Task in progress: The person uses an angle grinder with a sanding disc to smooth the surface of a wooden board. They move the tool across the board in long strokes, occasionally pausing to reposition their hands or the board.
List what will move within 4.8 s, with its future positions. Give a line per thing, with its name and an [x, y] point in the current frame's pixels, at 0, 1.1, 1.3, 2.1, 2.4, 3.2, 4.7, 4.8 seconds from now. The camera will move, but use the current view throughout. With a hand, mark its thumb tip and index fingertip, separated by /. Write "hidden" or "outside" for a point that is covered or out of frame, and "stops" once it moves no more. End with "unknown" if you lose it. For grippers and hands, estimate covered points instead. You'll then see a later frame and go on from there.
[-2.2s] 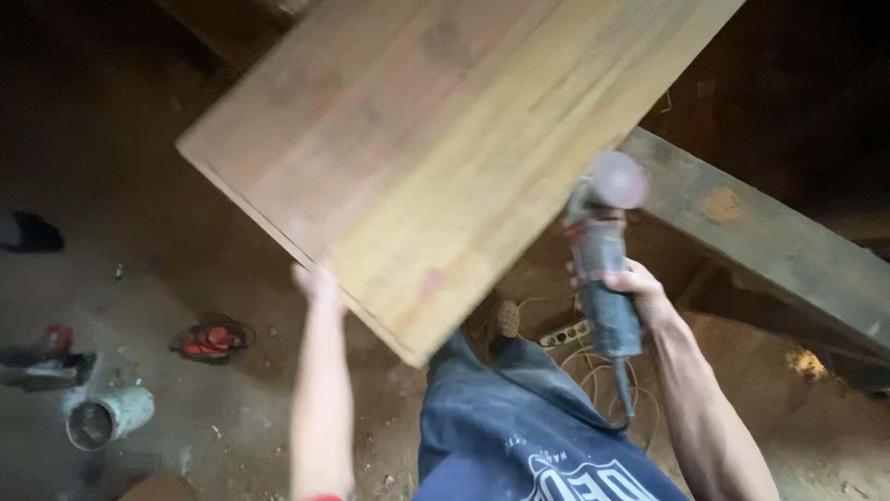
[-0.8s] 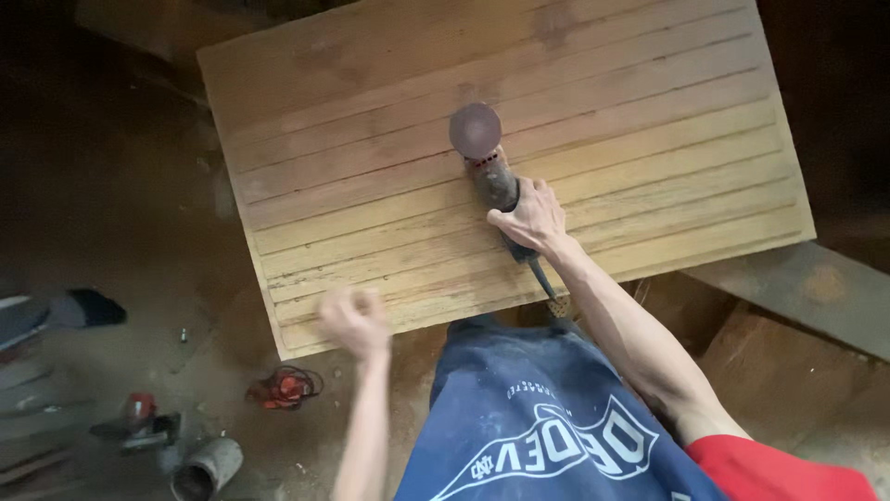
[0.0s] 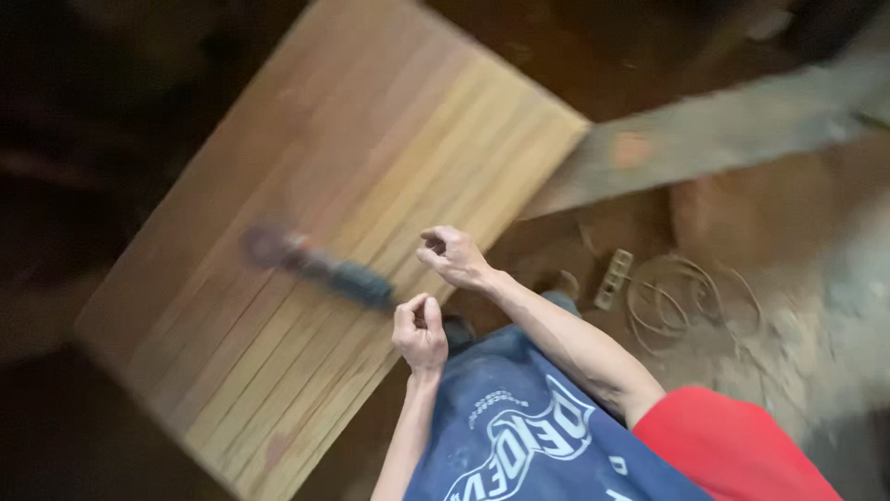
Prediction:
two-tone grooved wooden board: [327, 237] [327, 237] [327, 237] [327, 237] [327, 237] [291, 239] [280, 171] [82, 348]
red and grey angle grinder with sanding disc: [320, 267] [320, 267] [320, 267] [320, 267] [292, 265] [384, 258] [380, 314] [365, 336]
left hand: [431, 299]/[427, 297] [688, 247]/[674, 243] [633, 268]/[618, 264] [349, 365]/[359, 375] [182, 342]/[209, 347] [116, 132]/[95, 145] [342, 377]/[328, 341] [350, 403]/[346, 351]
right hand: [421, 250]/[426, 233] [678, 232]/[687, 226] [683, 199]/[677, 196] [348, 316]/[355, 278] [277, 291]/[281, 243] [343, 264]/[363, 238] [350, 322]/[339, 286] [325, 345]/[314, 309]

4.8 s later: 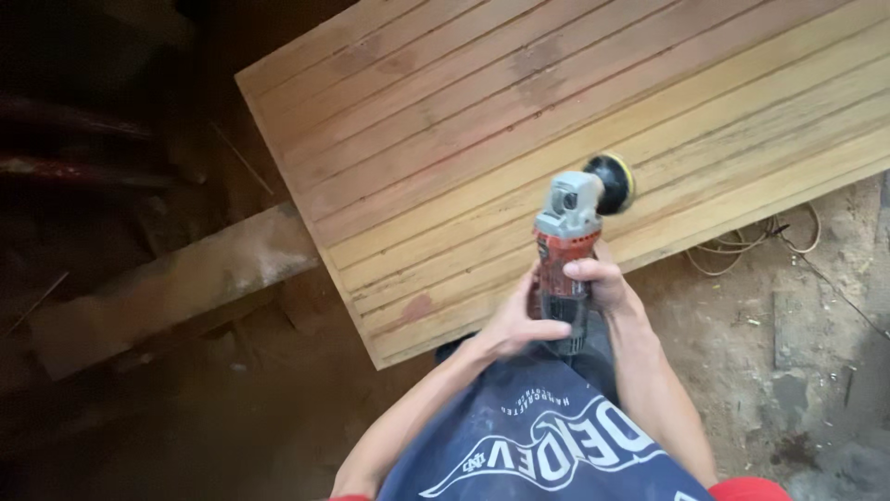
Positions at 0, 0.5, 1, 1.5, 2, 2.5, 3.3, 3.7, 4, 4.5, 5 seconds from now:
red and grey angle grinder with sanding disc: [567, 262] [526, 222] [530, 230] [499, 290] [434, 316] [484, 302] [444, 325] [443, 322] [508, 305] [444, 315] [468, 311]
left hand: [563, 323]/[551, 272] [549, 297]/[502, 264] [549, 309]/[501, 274] [402, 328]/[400, 319] [393, 224]/[367, 186] [396, 235]/[372, 196] stops
right hand: [573, 266]/[546, 227] [490, 260]/[507, 217] [483, 262]/[510, 231] [460, 314]/[485, 279] [403, 346]/[423, 302] [446, 324]/[479, 293] [410, 351]/[434, 309] [410, 346]/[436, 307] [467, 323]/[502, 296] [414, 341]/[441, 301] [432, 336]/[463, 298]

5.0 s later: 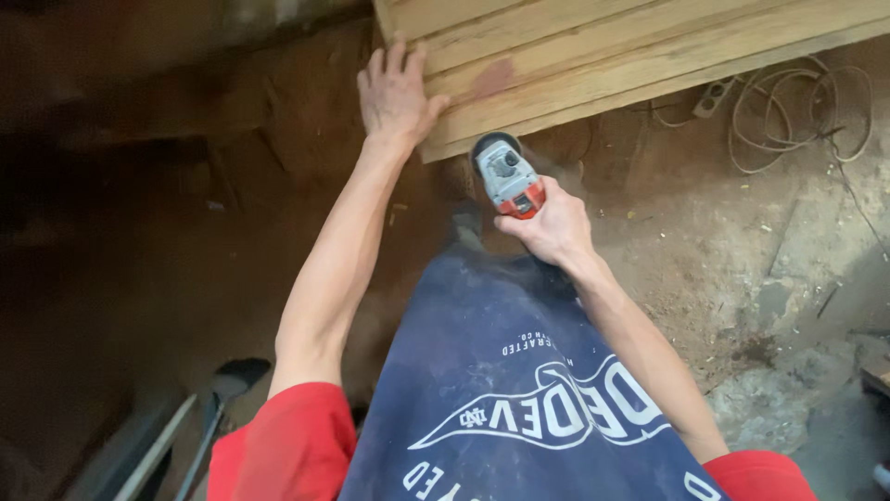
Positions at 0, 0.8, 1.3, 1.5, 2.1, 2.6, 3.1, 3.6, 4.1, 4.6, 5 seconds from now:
red and grey angle grinder with sanding disc: [523, 200] [704, 176] [749, 165] [650, 187] [710, 173] [848, 137] [800, 146] [812, 144] [762, 151] [774, 150] [851, 141]
left hand: [446, 102]/[419, 47] [538, 112]/[521, 90] [540, 92]/[531, 87] [529, 74]/[528, 72] [560, 100]/[534, 82] [610, 92]/[586, 67] [601, 78]/[596, 70] [613, 69]/[598, 68] [608, 52]/[592, 79] [631, 67]/[610, 64] [653, 93]/[609, 67]
right hand: [499, 223]/[531, 182] [677, 190]/[708, 166] [716, 184]/[746, 157] [636, 210]/[660, 170] [681, 190]/[714, 160] [809, 148]/[845, 133] [771, 165]/[803, 133] [777, 162]/[810, 135] [738, 171]/[765, 138] [746, 171]/[776, 138] [813, 157]/[846, 137]

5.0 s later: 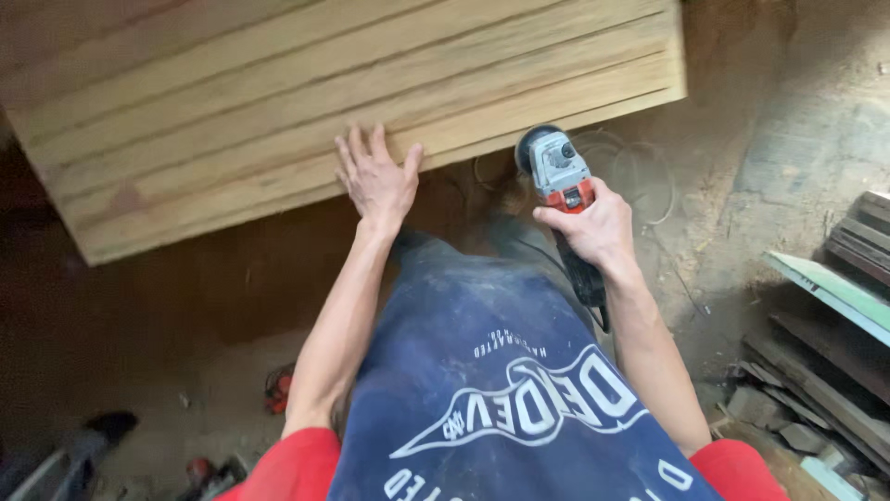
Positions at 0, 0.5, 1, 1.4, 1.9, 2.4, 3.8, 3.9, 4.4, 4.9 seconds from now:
red and grey angle grinder with sanding disc: [569, 199] [632, 182] [546, 204] [652, 179] [595, 193] [642, 186] [650, 187] [648, 189] [567, 202] [649, 185]
right hand: [538, 216]/[570, 193] [599, 197]/[631, 177] [522, 224]/[557, 192] [616, 194]/[645, 178] [567, 207]/[600, 186] [610, 196]/[645, 180] [616, 198]/[651, 185] [613, 197]/[650, 184] [540, 220]/[578, 193] [615, 196]/[650, 181]

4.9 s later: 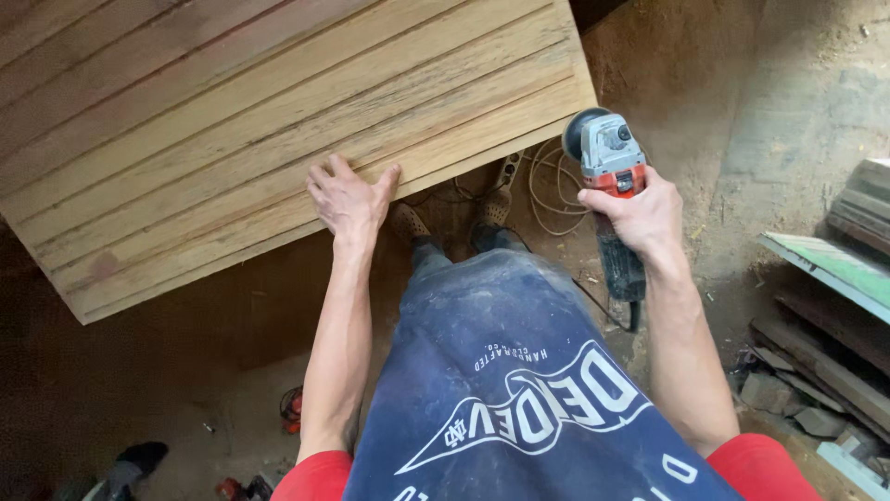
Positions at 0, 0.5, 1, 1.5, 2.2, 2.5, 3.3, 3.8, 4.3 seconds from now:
two-tone grooved wooden board: [271, 86] [271, 86] [271, 86] [271, 86] [287, 48] [262, 61] [261, 207] [233, 303] [227, 295]
red and grey angle grinder with sanding disc: [616, 182] [496, 234] [602, 199] [671, 188] [684, 176] [675, 179] [469, 263] [266, 380] [280, 411]
left hand: [393, 170]/[337, 159] [369, 167]/[364, 162] [380, 169]/[359, 166] [392, 174]/[344, 170] [477, 111]/[476, 111] [490, 124]/[483, 125] [370, 265]/[373, 252] [424, 288]/[428, 281] [427, 298]/[428, 288]
right hand: [584, 197]/[618, 178] [485, 249]/[517, 208] [556, 219]/[591, 197] [639, 171]/[632, 160] [711, 157]/[672, 134] [700, 164]/[676, 128] [582, 108]/[527, 93] [403, 186]/[374, 132] [415, 226]/[381, 173]

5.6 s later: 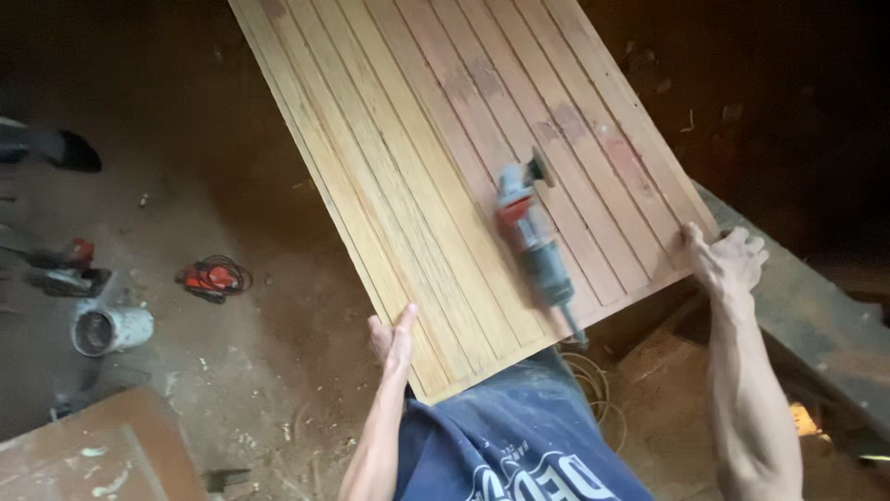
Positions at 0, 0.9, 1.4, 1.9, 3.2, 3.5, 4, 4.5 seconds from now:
two-tone grooved wooden board: [459, 146] [419, 170] [476, 167] [545, 127] [530, 206] stops
red and grey angle grinder with sanding disc: [528, 234] [528, 234] [528, 234] [528, 234] [580, 341] [573, 346] [557, 339] [515, 336]
left hand: [412, 308]/[378, 315] [343, 325]/[324, 339] [354, 319]/[332, 329] [373, 238]/[340, 243] [391, 185]/[390, 174] [380, 168]/[382, 162] [408, 198]/[407, 193] [494, 411]/[496, 354]
right hand: [687, 229]/[737, 234] [622, 258]/[636, 278] [654, 310]/[659, 325] [576, 285]/[598, 287] [598, 347]/[585, 324] [612, 358]/[582, 321] [589, 358]/[565, 320] [550, 356]/[533, 326]

